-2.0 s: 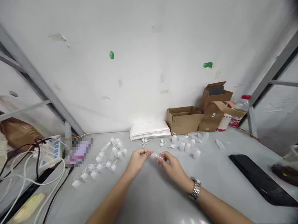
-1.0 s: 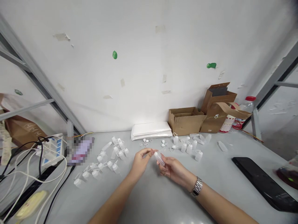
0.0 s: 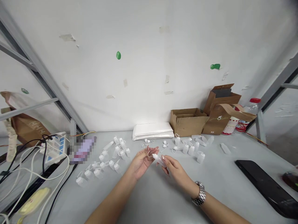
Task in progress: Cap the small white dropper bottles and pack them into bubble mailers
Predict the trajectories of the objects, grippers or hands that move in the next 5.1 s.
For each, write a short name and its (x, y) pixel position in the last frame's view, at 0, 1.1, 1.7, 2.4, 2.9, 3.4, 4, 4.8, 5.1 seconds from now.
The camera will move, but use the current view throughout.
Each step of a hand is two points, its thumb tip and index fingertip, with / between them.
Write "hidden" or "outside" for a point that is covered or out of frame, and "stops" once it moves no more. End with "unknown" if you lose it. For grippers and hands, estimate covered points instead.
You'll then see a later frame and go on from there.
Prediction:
small white dropper bottle: (158, 159) (158, 158) (159, 154) (153, 156) (153, 157) (158, 164) (167, 164) (188, 157) (187, 156)
small white dropper bottle: (201, 157) (201, 157) (201, 157) (189, 162) (158, 159) (163, 164) (172, 163) (194, 158) (194, 155)
small white dropper bottle: (198, 140) (198, 140) (198, 140) (198, 140) (198, 140) (198, 140) (201, 141) (193, 139) (192, 138)
left hand: (149, 147)/(152, 149) (153, 149)/(156, 152) (160, 154)/(160, 152) (155, 157)/(155, 155) (154, 159)/(155, 155) (163, 168)/(164, 160) (174, 167)/(174, 164) (192, 163)/(189, 154) (188, 161)/(187, 154)
right hand: (163, 156)/(158, 165) (162, 157)/(164, 166) (164, 154)/(158, 157) (188, 160)/(189, 162) (159, 158)/(156, 158) (164, 166)/(162, 166) (207, 140)/(203, 139) (192, 142)/(189, 140) (191, 140)/(191, 140)

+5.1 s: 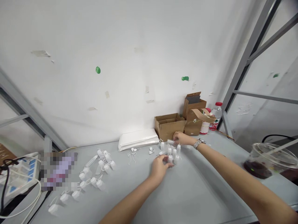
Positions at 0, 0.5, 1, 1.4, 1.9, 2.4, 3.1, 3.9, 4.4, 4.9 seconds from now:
small white dropper bottle: (170, 160) (173, 164) (179, 165) (175, 168) (183, 171) (187, 161) stops
small white dropper bottle: (203, 147) (203, 147) (203, 147) (203, 147) (203, 147) (203, 147) (203, 147) (203, 147) (202, 145) (178, 134)
small white dropper bottle: (175, 141) (170, 141) (169, 144) (171, 143) stops
left hand: (172, 164)/(170, 158) (162, 185)/(160, 175) (181, 171)/(177, 168) (170, 170)/(173, 166) (182, 175)/(182, 172) (163, 155)/(162, 153) (159, 149)/(161, 148) (161, 150)/(161, 144) (154, 180)/(155, 174) (136, 155)/(135, 150)
right hand: (174, 144)/(174, 143) (173, 141)/(171, 140) (168, 146)/(170, 143) (173, 132)/(174, 133) (181, 167)/(180, 168) (183, 159)/(183, 163) (189, 158)/(185, 158) (193, 158)/(187, 157) (204, 146)/(208, 147) (179, 138)/(180, 137)

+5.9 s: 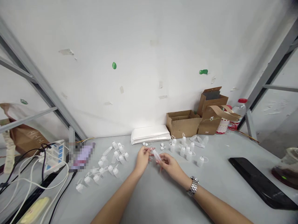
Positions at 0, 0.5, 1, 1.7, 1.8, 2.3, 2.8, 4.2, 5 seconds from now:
white tethered dropper cap: (150, 151) (155, 151) stops
left hand: (152, 148)/(151, 150) (156, 150)/(153, 151) (156, 150)/(157, 148) (156, 149)/(160, 149) (155, 149)/(160, 149) (155, 148)/(160, 149) (156, 150)/(159, 150) (155, 149)/(161, 150) (155, 149)/(159, 147)
right hand: (157, 161)/(157, 160) (159, 160)/(159, 159) (158, 158)/(156, 160) (161, 160)/(159, 158) (161, 160)/(159, 158) (160, 154)/(158, 161) (159, 157)/(157, 160) (158, 158)/(159, 163) (161, 154)/(157, 162)

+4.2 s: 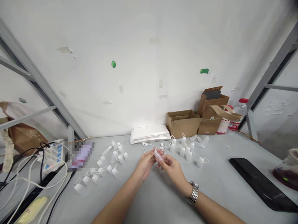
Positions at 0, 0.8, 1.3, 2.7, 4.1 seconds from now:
white tethered dropper cap: (156, 151) (155, 150) (156, 152) (157, 149) (161, 148)
left hand: (155, 148)/(161, 150) (154, 148)/(158, 147) (156, 152)/(160, 150) (155, 151)/(159, 149) (147, 148)/(147, 143)
right hand: (158, 158)/(158, 163) (160, 154)/(157, 162) (159, 157)/(158, 164) (161, 156)/(158, 162) (164, 152)/(160, 156)

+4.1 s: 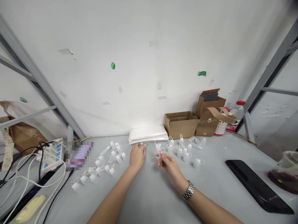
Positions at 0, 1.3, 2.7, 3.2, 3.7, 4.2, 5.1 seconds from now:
white tethered dropper cap: (158, 148) (152, 151) (152, 153) (153, 153) (151, 152) (152, 153) (153, 150)
left hand: (145, 148)/(145, 143) (150, 150)/(151, 149) (151, 151)/(151, 150) (150, 151)/(151, 150) (151, 151)/(152, 149) (151, 151)/(152, 149) (155, 153)/(155, 153)
right hand: (161, 152)/(157, 157) (156, 159)/(156, 156) (157, 161)/(157, 159) (162, 158)/(158, 156) (158, 153)/(156, 163) (156, 159)/(157, 159) (158, 155)/(158, 159)

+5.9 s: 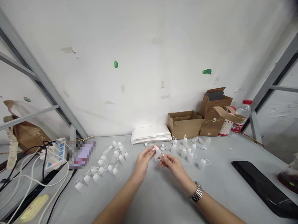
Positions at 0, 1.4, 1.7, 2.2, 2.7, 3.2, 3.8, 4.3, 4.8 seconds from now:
small white dropper bottle: (159, 152) (157, 158) (156, 159) (156, 159) (156, 158) (155, 159) (157, 158) (198, 152) (205, 158)
white tethered dropper cap: (156, 148) (154, 155) (153, 156) (153, 156) (154, 156) (154, 157) (154, 155) (197, 147) (204, 156)
left hand: (154, 149)/(156, 147) (149, 147)/(151, 146) (150, 148)/(152, 148) (150, 149)/(152, 148) (150, 148)/(153, 148) (151, 151)/(152, 148) (153, 150)/(155, 149) (156, 151)/(159, 151) (155, 151)/(157, 152)
right hand: (163, 154)/(160, 161) (161, 155)/(160, 167) (161, 158)/(162, 169) (161, 158)/(163, 169) (160, 159)/(160, 167) (159, 161)/(159, 167) (162, 157)/(160, 166) (197, 157)/(199, 155) (205, 161)/(205, 163)

